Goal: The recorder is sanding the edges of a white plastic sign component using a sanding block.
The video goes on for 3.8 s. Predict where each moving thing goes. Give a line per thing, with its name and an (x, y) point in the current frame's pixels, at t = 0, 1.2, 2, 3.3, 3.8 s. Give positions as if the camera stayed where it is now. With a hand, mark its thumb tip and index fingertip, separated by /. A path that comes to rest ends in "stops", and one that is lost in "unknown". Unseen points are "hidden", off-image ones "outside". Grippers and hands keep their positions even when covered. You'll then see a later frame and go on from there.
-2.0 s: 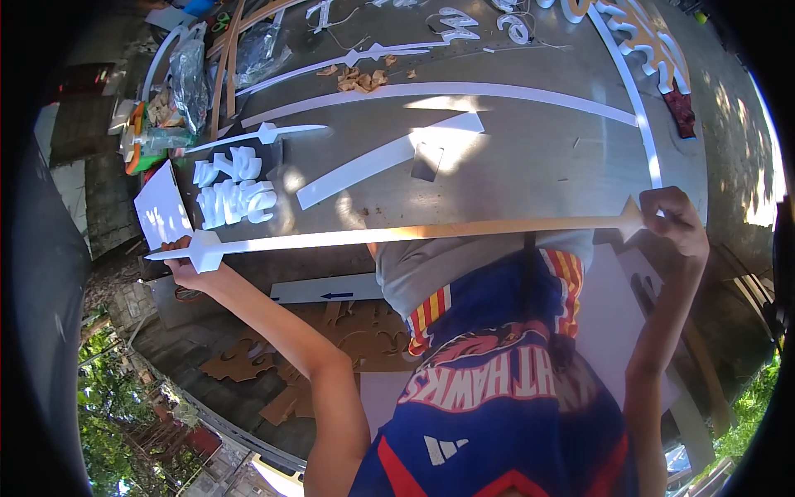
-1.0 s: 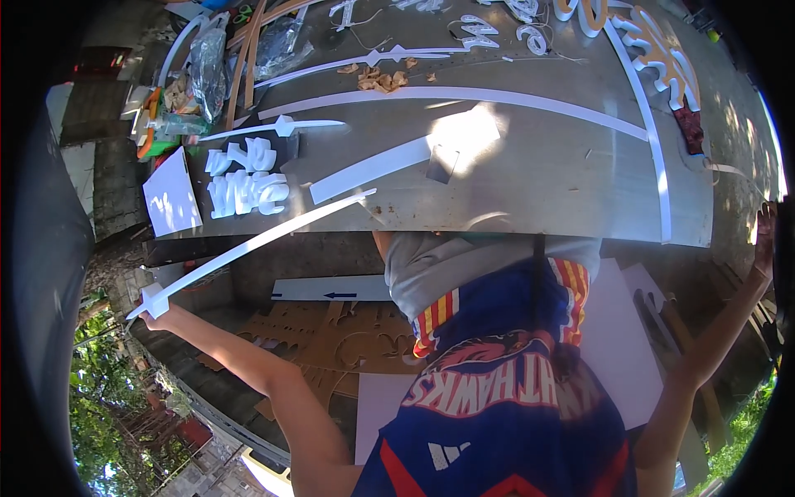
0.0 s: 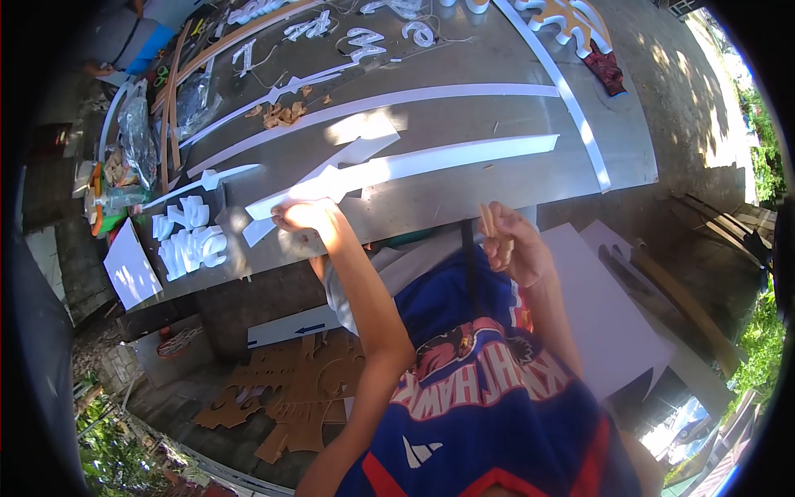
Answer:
long white plastic sign strip with diamond ornament: (404, 164) (398, 189) (429, 178) (554, 83) (510, 91)
brown backing paper strip: (493, 234) (329, 126) hidden hidden hidden
dark gray folded sandpaper: (341, 179) (341, 179) (341, 179) (363, 158) (414, 163)
left hand: (274, 211)/(272, 203) (286, 223)/(297, 215) (282, 224)/(303, 214) (362, 157)/(353, 146) (416, 151)/(417, 129)
right hand: (507, 212)/(498, 217) (337, 107)/(329, 117) (441, 180)/(425, 171) (596, 102)/(524, 81) (548, 120)/(479, 106)

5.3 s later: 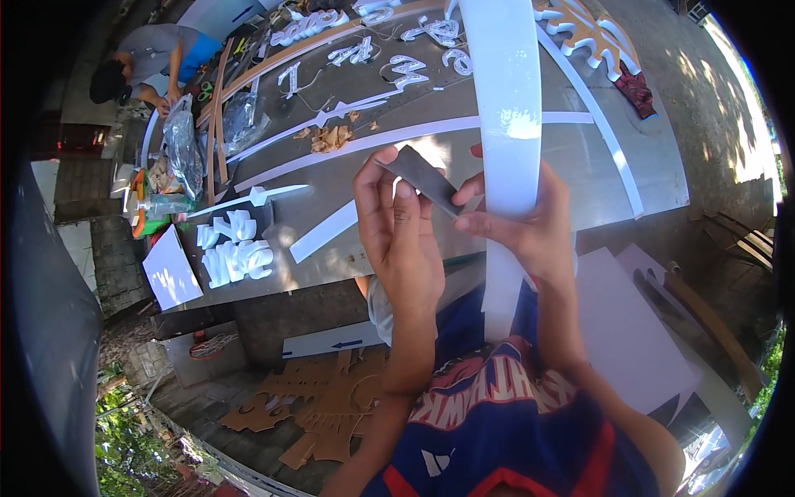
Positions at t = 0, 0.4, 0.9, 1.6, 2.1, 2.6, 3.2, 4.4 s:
long white plastic sign strip with diamond ornament: (511, 137) (501, 131) (504, 135) (499, 141) (487, 144) (494, 153) (508, 159) (486, 163)
dark gray folded sandpaper: (425, 179) (425, 201) (437, 247) (456, 210) (466, 165) (470, 181) (472, 171) (446, 44)
left hand: (401, 183)/(387, 153) (418, 196)/(412, 156) (456, 264)/(467, 213) (484, 224)/(452, 186) (452, 172)/(452, 134) (456, 199)/(463, 156) (439, 199)/(461, 144) (388, 62)/(423, 26)
right hand: (458, 217)/(474, 157) (451, 220)/(474, 154) (454, 219)/(478, 157) (584, 163)/(479, 131) (522, 138)/(450, 131) (526, 136)/(469, 151) (548, 148)/(478, 150) (539, 143)/(442, 159)

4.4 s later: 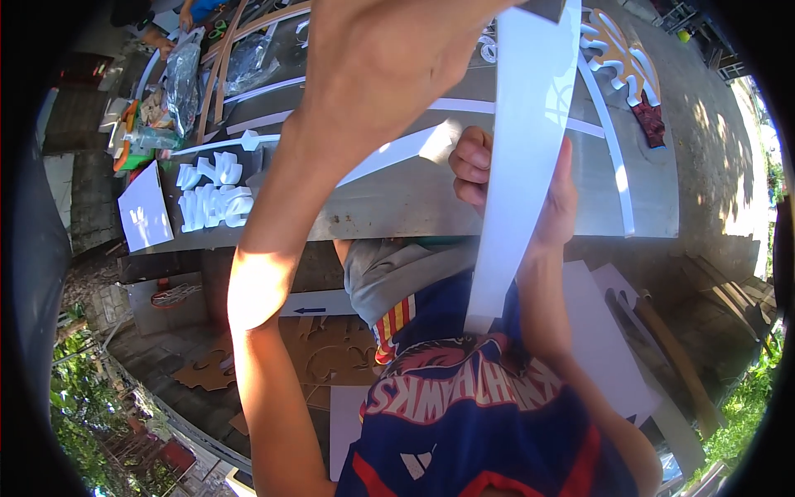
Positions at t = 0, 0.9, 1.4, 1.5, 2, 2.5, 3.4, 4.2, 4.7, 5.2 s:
long white plastic sign strip with diamond ornament: (527, 137) (515, 171) (509, 141) (509, 235) (548, 142) (552, 43) (594, 29) (592, 169) (623, 168) (610, 78)
dark gray folded sandpaper: (542, 10) (544, 89) (593, 18) (578, 41) (596, 85) (609, 128) (613, 178) hidden hidden hidden
left hand: (472, 7)/outside (479, 140)/(525, 110) (539, 17)/outside (525, 108)/(568, 73) (590, 79)/(625, 50) (602, 155)/(633, 126) (577, 213)/(616, 184) unknown
right hand: (581, 133)/(484, 121) (563, 146)/(489, 122) (554, 148)/(471, 134) (565, 153)/(489, 129) (584, 177)/(489, 150) (579, 174)/(507, 145) (626, 145)/(572, 84) (658, 31)/outside (674, 69)/outside (614, 126)/outside

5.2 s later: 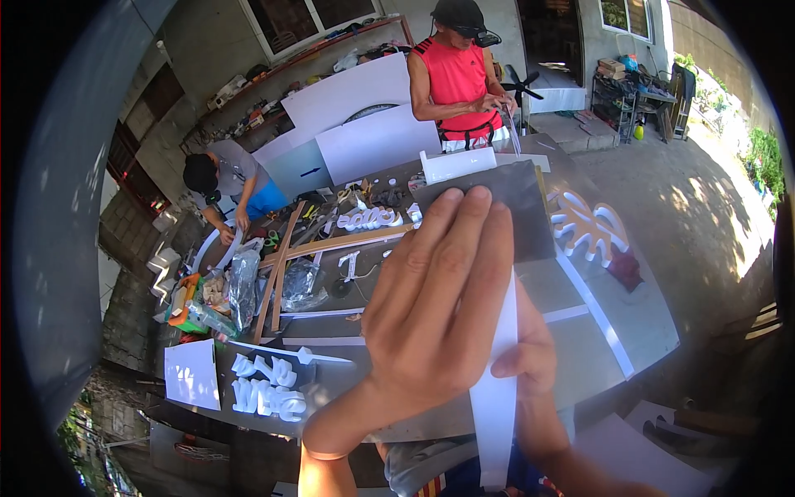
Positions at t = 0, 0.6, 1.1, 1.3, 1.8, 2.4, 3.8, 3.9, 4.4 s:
long white plastic sign strip with diamond ornament: (499, 348) (483, 326) (491, 320) (500, 346) (472, 326) (466, 323) (529, 398) (538, 369) (564, 302)
dark gray folded sandpaper: (491, 211) (461, 172) (480, 208) (487, 225) (457, 201) (443, 182) (598, 219) (594, 274) (557, 415)
left hand: (455, 261)/(484, 208) (437, 243)/(469, 183) (466, 248)/(477, 202) (450, 259)/(491, 195) (448, 266)/(469, 215) (440, 244)/(446, 197) (548, 292)/(558, 269) (533, 249)/(544, 222) (546, 438)/(558, 415)
right hand: (495, 373)/(468, 257) (495, 371)/(466, 251) (499, 375)/(465, 252) (504, 377)/(466, 249) (491, 372)/(453, 253) (482, 373)/(443, 253) (572, 289)/(512, 251) (579, 292)/(519, 251) (616, 302)/(551, 260)

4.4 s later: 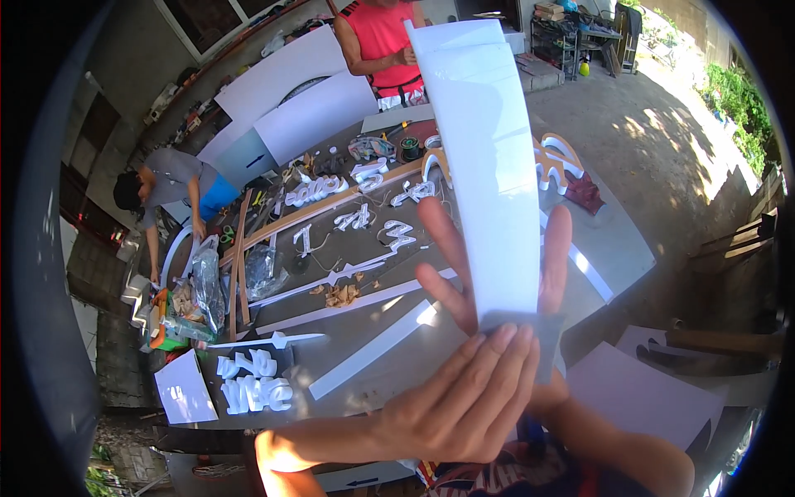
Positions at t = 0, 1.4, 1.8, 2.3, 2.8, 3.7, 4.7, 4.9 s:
long white plastic sign strip with diamond ornament: (497, 211) (484, 291) (489, 297) (482, 292) (487, 278) (479, 288) (478, 310) (485, 334)
dark gray folded sandpaper: (522, 342) (498, 349) (500, 352) (495, 328) (506, 308) (500, 318) (480, 343) (487, 388)
left hand: (514, 370)/(522, 342) (491, 363)/(500, 347) (488, 365)/(499, 349) (482, 347)/(495, 328) (501, 337)/(509, 310) (496, 345)/(499, 319) (464, 365)/(479, 344) (467, 403)/(484, 387)
right hand: (563, 206)/(465, 164) (501, 298)/(464, 286) (500, 302)/(462, 291) (500, 304)/(464, 297) (510, 261)/(468, 253) (497, 297)/(465, 295) (498, 294)/(458, 290) (501, 294)/(462, 290)

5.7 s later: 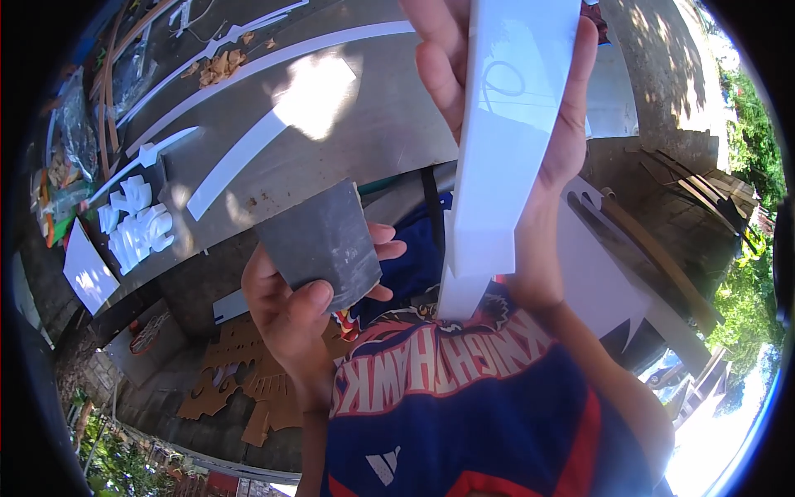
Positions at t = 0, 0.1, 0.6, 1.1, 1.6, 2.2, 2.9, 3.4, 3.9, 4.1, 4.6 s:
long white plastic sign strip with diamond ornament: (507, 124) (502, 129) (473, 126) (431, 107) (406, 104) (414, 90) (420, 74) (416, 146) (427, 144) (426, 135) (429, 148)
dark gray folded sandpaper: (320, 246) (325, 265) (360, 241) (421, 184) (420, 164) (438, 152) (485, 132) (423, 229) (388, 92) (427, 194) hidden
left hand: (323, 276)/(323, 201) (328, 294)/(346, 203) (395, 317)/(385, 199) (428, 195)/(461, 167) (398, 175)/(438, 150) (410, 179)/(417, 160) (406, 177)/(408, 164) (394, 250)/(400, 243) (347, 130)/(397, 98) (379, 206)/(417, 189) (365, 58)/(407, 33)
right hand: (583, 29)/outside (574, 30)/outside (541, 39)/outside (482, 48)/(382, 34) (442, 56)/(373, 48) (458, 49)/(370, 37) (447, 66)/(372, 52) (444, 71)/(365, 64) (450, 82)/(392, 81) (462, 74)/(377, 59) (464, 78)/(384, 67)

